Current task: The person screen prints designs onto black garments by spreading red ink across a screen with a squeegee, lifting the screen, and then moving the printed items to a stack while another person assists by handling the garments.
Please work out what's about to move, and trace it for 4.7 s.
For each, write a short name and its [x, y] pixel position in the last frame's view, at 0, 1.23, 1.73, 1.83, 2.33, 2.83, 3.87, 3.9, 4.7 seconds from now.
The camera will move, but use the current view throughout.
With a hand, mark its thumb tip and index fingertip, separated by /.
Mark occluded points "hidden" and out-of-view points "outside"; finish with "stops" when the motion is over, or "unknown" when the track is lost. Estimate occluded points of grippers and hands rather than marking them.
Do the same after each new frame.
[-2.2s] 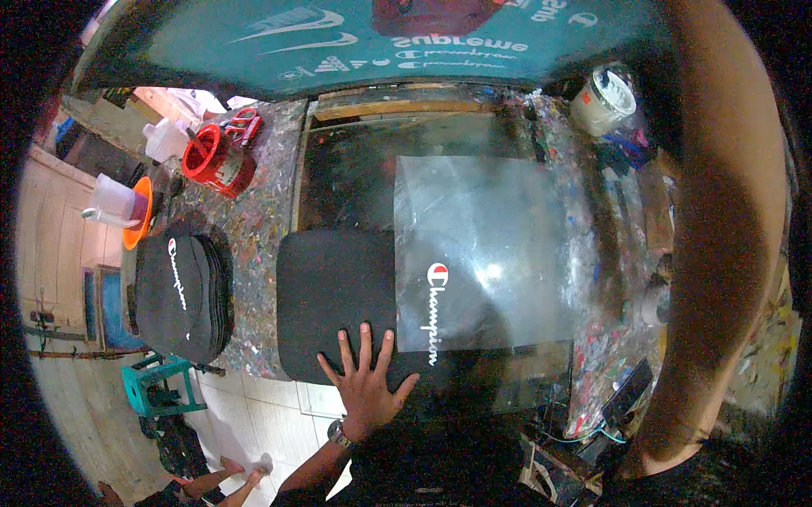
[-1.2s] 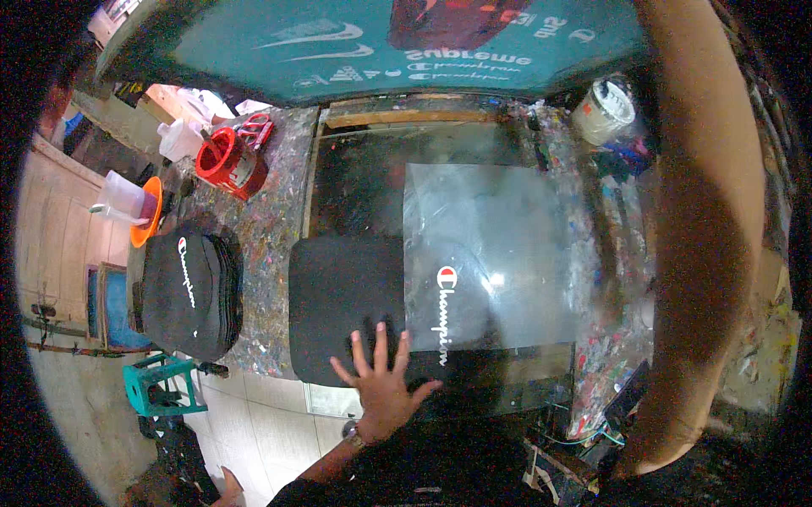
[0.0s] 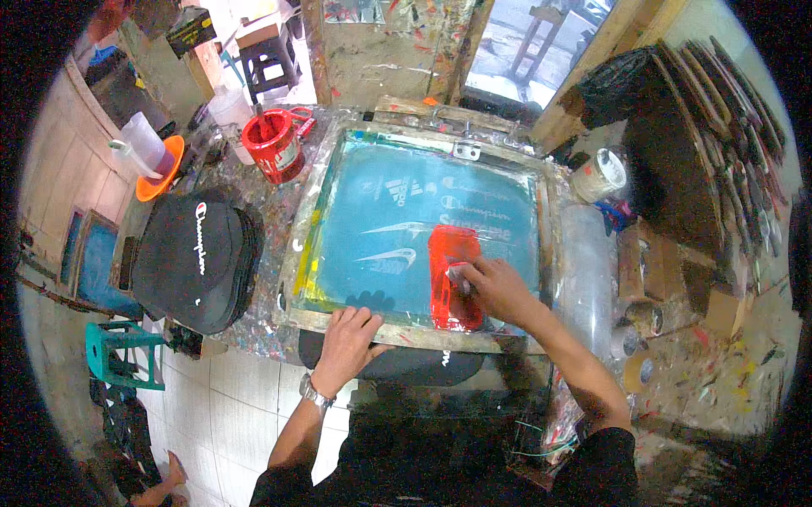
wooden printing screen with blue mesh: [425, 234] [472, 210] [464, 95] [435, 115] [462, 91] [466, 81] [456, 75] [462, 72] [477, 66]
small squeegee: [457, 279] [492, 263] hidden hidden hidden hidden hidden hidden hidden
clear plastic sheet: [585, 279] [585, 279] [585, 279] [585, 279] [585, 279] [585, 279] [572, 265] [573, 271] [605, 287]
black Champion fabric panel: [387, 359] [387, 359] [387, 359] [387, 359] [387, 359] [396, 316] [194, 262] stops
left hand: [388, 347]/[380, 321] [402, 293]/[380, 256] [574, 369]/[588, 332] [591, 459]/[649, 394] [380, 365]/[325, 337] [358, 340]/[349, 319] [579, 379]/[605, 346] [569, 379]/[593, 346] [427, 386]/[416, 352]
right hand: [473, 287]/[465, 272] [481, 267]/[508, 255] [517, 13]/[535, 37] [522, 3]/[534, 20] [535, 1]/[533, 0] [546, 2]/outside outside outside outside

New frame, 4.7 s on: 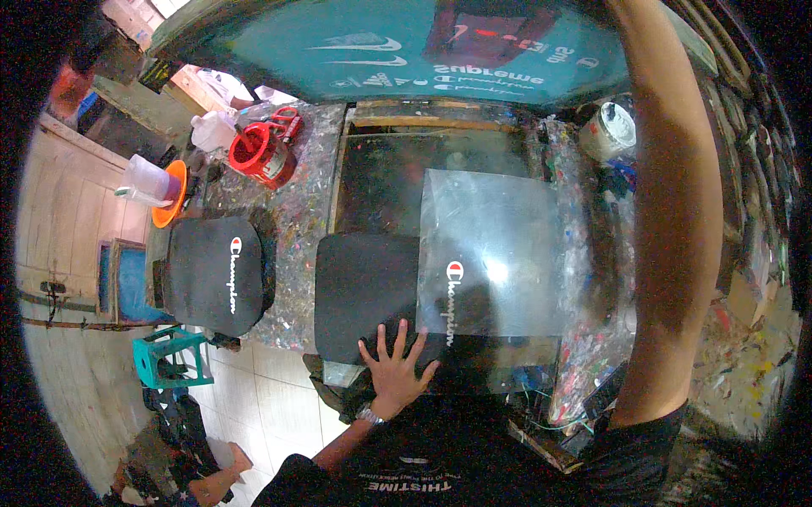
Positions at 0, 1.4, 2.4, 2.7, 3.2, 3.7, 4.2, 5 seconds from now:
wooden printing screen with blue mesh: [425, 44] [427, 219] [424, 222] [433, 221] [394, 181] [404, 71] [427, 36] [423, 42]
small squeegee: hidden [456, 273] [453, 276] [454, 295] hidden hidden hidden hidden
black Champion fabric panel: [393, 299] [400, 354] [400, 354] [400, 354] [400, 354] [392, 304] [384, 262] [193, 232]
left hand: [436, 363]/[424, 332] [384, 326]/[376, 305] [388, 332]/[379, 309] [390, 325]/[381, 302] [419, 287]/[396, 258] [435, 342]/[405, 312] [328, 253]/[318, 235] [259, 283]/[238, 276]
right hand: outside [452, 291]/[462, 271] [462, 294]/[455, 279] [454, 313]/[455, 295] [454, 188]/[498, 177] outside outside outside

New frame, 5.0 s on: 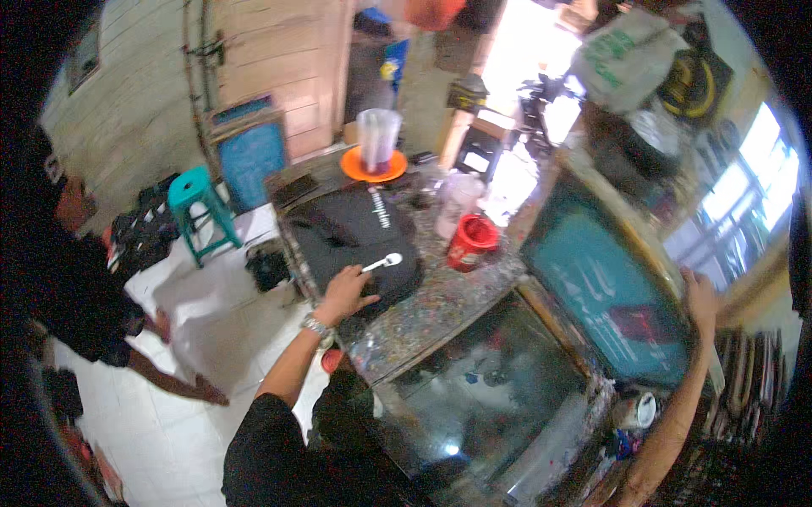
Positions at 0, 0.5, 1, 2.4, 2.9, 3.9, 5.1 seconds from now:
wooden printing screen with blue mesh: [606, 292] [622, 307] [607, 296] [612, 313] [620, 319] [508, 375] [520, 383]
small squeegee: hidden hidden hidden hidden hidden [503, 410] [490, 436]
black Champion fabric panel: [358, 257] [363, 257] [404, 302] [453, 402] [479, 398] [429, 430] [429, 430]
left hand: [379, 301]/[372, 279] [358, 298]/[370, 285] [420, 367]/[431, 361] [425, 456]/[441, 431] [483, 467]/[495, 433] [421, 416]/[430, 395] [432, 416]/[439, 394]
right hand: [688, 273]/[693, 280] [670, 272]/[671, 295] [672, 270]/[673, 270] [674, 265]/[674, 263] [646, 268]/[648, 265] [500, 419]/[506, 411] [482, 447]/[497, 431]

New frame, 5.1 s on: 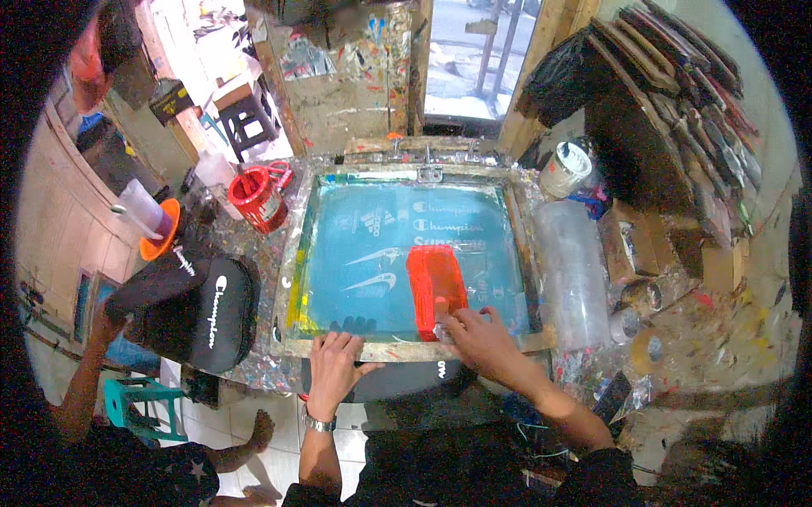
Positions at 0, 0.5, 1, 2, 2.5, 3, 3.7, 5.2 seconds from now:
wooden printing screen with blue mesh: [412, 256] [399, 191] [388, 124] [412, 102] [408, 113] [407, 118] [421, 233] [413, 258]
small squeegee: [445, 327] hidden hidden hidden hidden hidden [459, 272] [436, 322]
black Champion fabric panel: [391, 379] [391, 379] [382, 335] [175, 288] [197, 305] stops
black Champion fabric panel: [203, 319] [203, 319] [203, 319] [203, 319] [376, 343] [374, 344] [396, 373] [396, 373]
left hand: [378, 364]/[358, 343] [452, 335]/[439, 306] [381, 379]/[339, 357] [118, 332]/[102, 331] [426, 400]/[393, 363] [429, 399]/[394, 363] [359, 323]/[350, 294] [384, 363]/[367, 340]
right hand: [451, 342]/[445, 317] [451, 162]/[481, 162] [441, 25]/[461, 30] [507, 11]/[506, 8] outside/[447, 2] [413, 1]/[444, 20] [440, 280]/[464, 261] [451, 343]/[436, 318]

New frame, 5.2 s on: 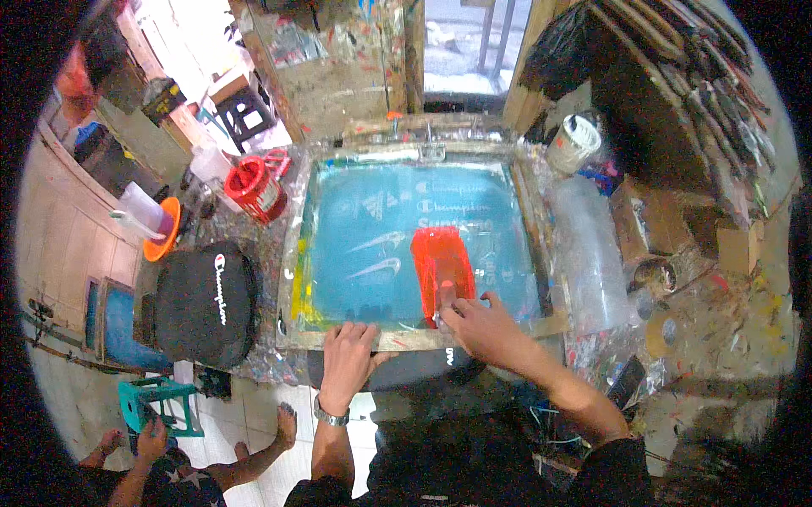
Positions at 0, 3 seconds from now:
left hand: [392, 354]/[375, 330] [441, 391]/[411, 353]

